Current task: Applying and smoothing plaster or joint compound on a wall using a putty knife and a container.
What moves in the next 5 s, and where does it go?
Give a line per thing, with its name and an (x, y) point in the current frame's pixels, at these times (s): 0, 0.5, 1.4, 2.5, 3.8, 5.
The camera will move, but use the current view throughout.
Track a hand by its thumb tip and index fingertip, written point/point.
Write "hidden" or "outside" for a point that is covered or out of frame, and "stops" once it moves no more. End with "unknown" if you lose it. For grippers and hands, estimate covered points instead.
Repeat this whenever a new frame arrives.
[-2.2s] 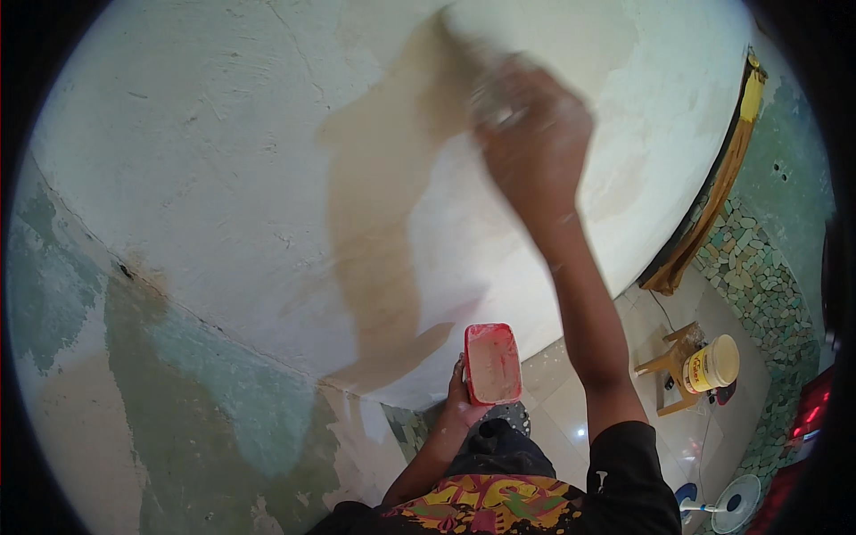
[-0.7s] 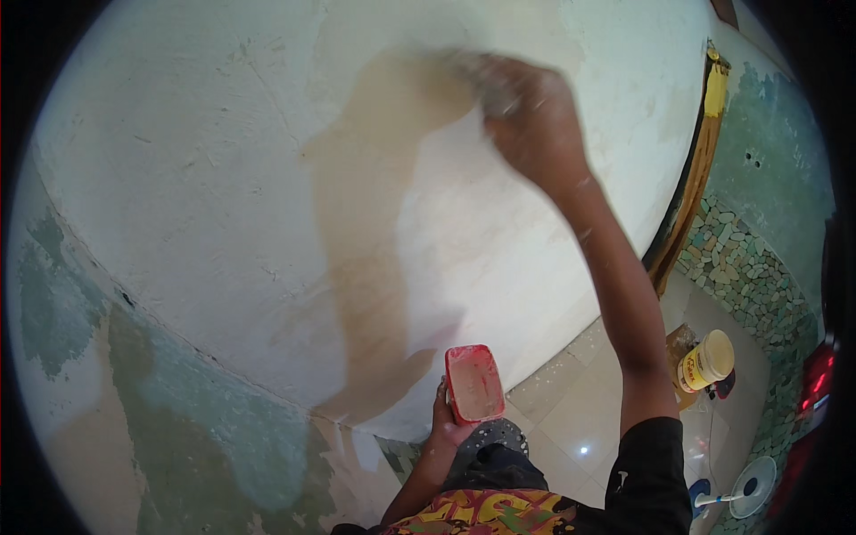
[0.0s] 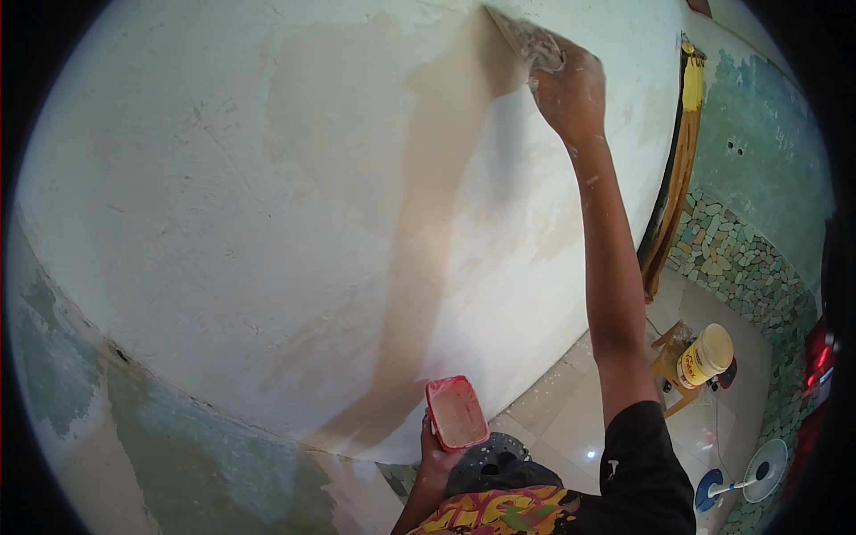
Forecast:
plaster-covered putty knife: (522, 37) (483, 102) (500, 141) (549, 44) (573, 58) (554, 124)
red rectangular plaster container: (456, 412) (460, 416) (488, 401) (493, 399) hidden (509, 396)
left hand: (427, 412)/(451, 398) (432, 411)/(456, 400) (463, 392)/(487, 384) (469, 395)/(491, 386) unknown
right hand: (527, 67)/(519, 39) (514, 136)/(486, 100) (525, 164)/(501, 134) (565, 82)/(557, 57) (584, 88)/(576, 64) (565, 145)/(556, 112)

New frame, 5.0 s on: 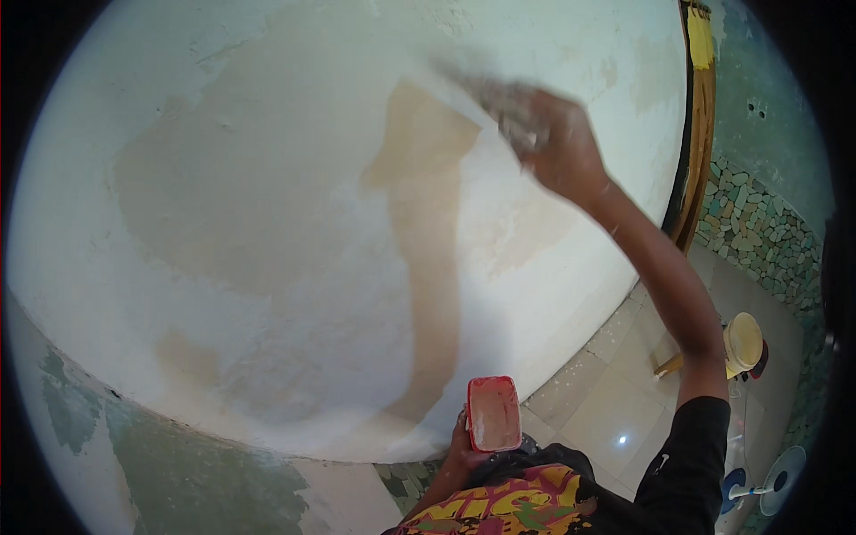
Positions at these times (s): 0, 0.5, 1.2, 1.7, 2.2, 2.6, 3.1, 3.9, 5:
plaster-covered putty knife: (492, 100) (429, 59) (466, 6) outside (379, 8) outside (455, 44) (437, 138) (456, 121)
right hand: (516, 125)/(489, 83) (449, 82)/(427, 40) (477, 24)/outside outside (448, 29)/(410, 2) outside outside (465, 181)/(446, 147) (478, 166)/(463, 136)

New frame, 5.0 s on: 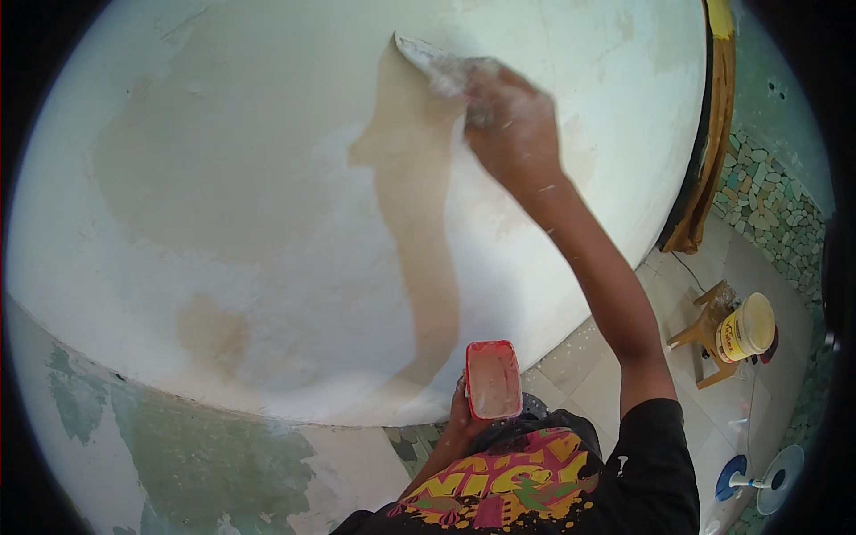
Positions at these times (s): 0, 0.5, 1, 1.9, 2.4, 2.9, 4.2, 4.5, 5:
plaster-covered putty knife: (441, 70) (430, 63) (512, 44) (487, 52) (476, 71) (538, 64) (363, 116) (473, 35) (477, 103)
red rectangular plaster container: (494, 380) (489, 379) (488, 376) (502, 365) (495, 382) (507, 379) (498, 379) (492, 375) (491, 373)
left hand: (467, 372)/(497, 362) (463, 373)/(491, 361) (460, 369)/(487, 358) (477, 354)/(505, 348) (470, 371)/(498, 365) (481, 369)/(511, 361) (471, 370)/(498, 361) (465, 368)/(495, 358) (466, 364)/(495, 354)
right hand: (469, 116)/(450, 84) (457, 96)/(447, 73) (532, 59)/(533, 47) (495, 99)/(484, 66) (481, 116)/(466, 90) (535, 95)/(527, 59) (412, 136)/(387, 98) (494, 76)/(474, 42) (484, 141)/(475, 120)

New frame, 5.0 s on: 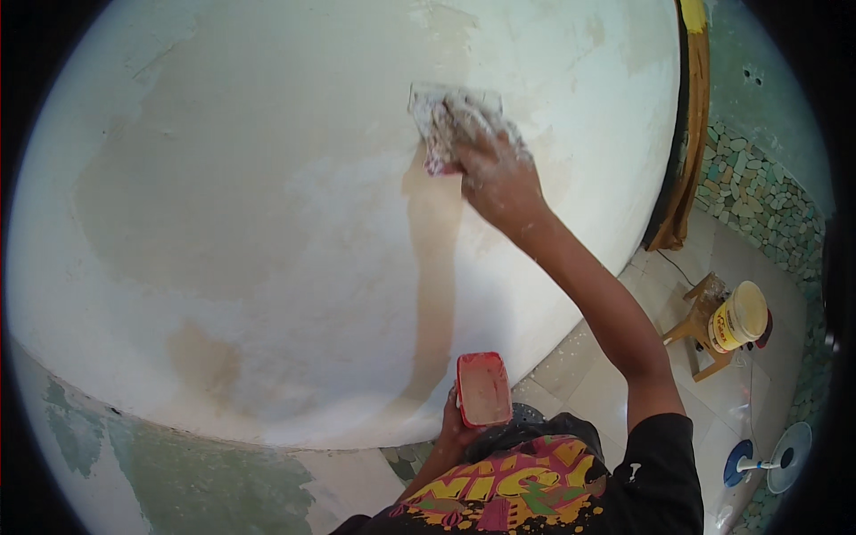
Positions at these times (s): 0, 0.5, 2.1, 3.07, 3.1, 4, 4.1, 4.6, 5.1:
plaster-covered putty knife: (452, 123) (461, 39) (470, 60) (477, 40) (471, 47) (482, 195) (488, 216) (505, 50) (503, 162)
red rectangular plaster container: (484, 389) (487, 393) (480, 394) (482, 398) (481, 398) (466, 400) (462, 401) (443, 410) (450, 404)
left hand: (459, 382)/(487, 370) (460, 387)/(488, 374) (451, 392)/(477, 380) (452, 395)/(477, 384) (452, 395)/(477, 384) (436, 398)/(463, 384) (431, 399)/(458, 385) (416, 405)/(440, 394) (423, 394)/(450, 387)
right hand: (461, 161)/(451, 141) (471, 62)/(468, 34) (497, 97)/(477, 70) (499, 79)/(485, 42) (488, 86)/(475, 48) (509, 205)/(496, 184) (518, 225)/(503, 207) (500, 101)/(491, 56) (530, 186)/(503, 154)

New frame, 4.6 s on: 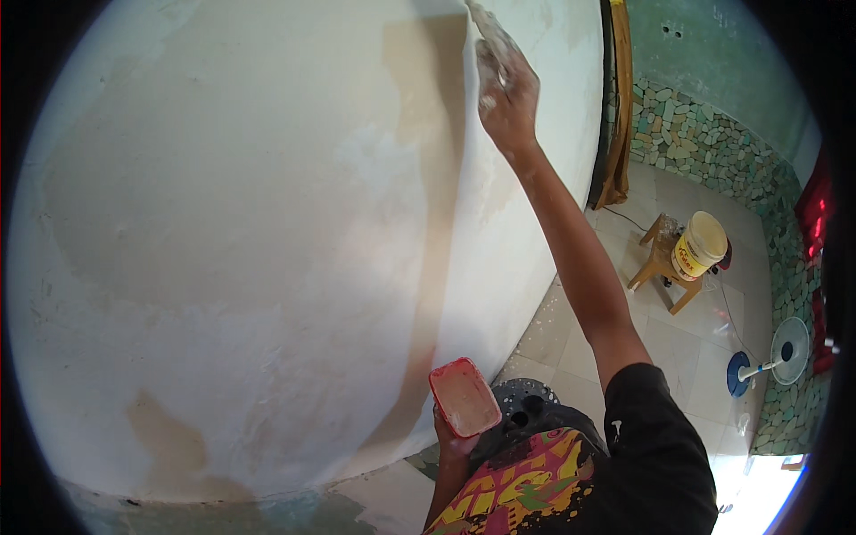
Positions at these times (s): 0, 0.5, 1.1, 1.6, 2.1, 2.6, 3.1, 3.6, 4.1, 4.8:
plaster-covered putty knife: (491, 37) (487, 140) (461, 155) (475, 41) (463, 88) (467, 118) (437, 118) (419, 123) (396, 153) (383, 212)
red rectangular plaster container: (464, 397) (470, 388) (477, 385) (476, 386) (481, 369) (485, 373) stops
left hand: (437, 401)/(455, 383) (440, 387)/(464, 372) (450, 385)/(472, 369) (448, 391)/(469, 372) (454, 373)/(473, 353) (458, 382)/(477, 361) (461, 377)/(479, 355) (463, 385)/(479, 362) (464, 390)/(480, 363) (464, 381)/(480, 357)
right hand: (487, 82)/(478, 43) (514, 157)/(487, 131) (487, 175)/(463, 142) (492, 67)/(474, 40) (490, 100)/(463, 75) (481, 138)/(455, 113) (476, 143)/(449, 113) (440, 157)/(422, 124) (417, 198)/(394, 169) (419, 235)/(387, 200)

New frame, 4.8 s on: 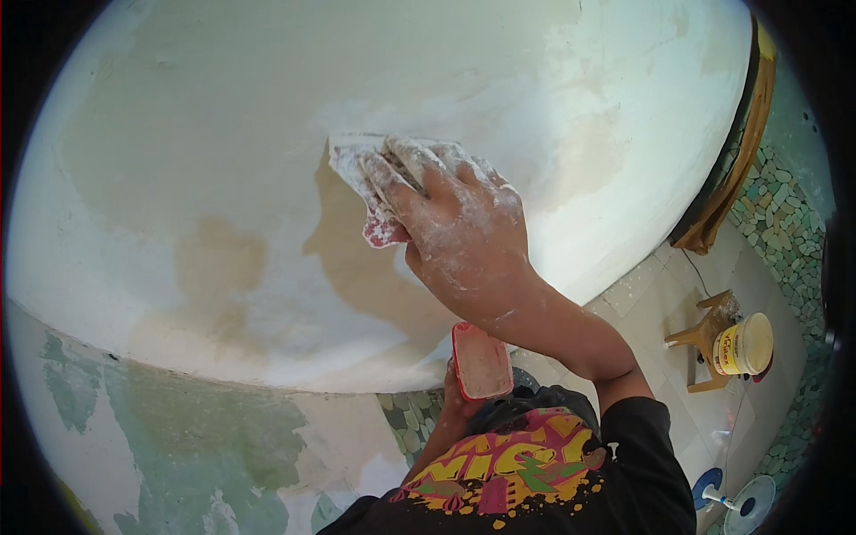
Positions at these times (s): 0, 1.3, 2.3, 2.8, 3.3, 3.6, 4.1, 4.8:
plaster-covered putty knife: (388, 177) (503, 23) (405, 137) outside outside outside outside outside
left hand: (451, 356)/(480, 340) (466, 346)/(495, 333) (463, 361)/(494, 348) unknown
right hand: (421, 213)/(394, 166) (521, 75)/(499, 25) (424, 167)/(399, 132) (520, 16)/outside (525, 21)/outside outside outside (575, 22)/outside

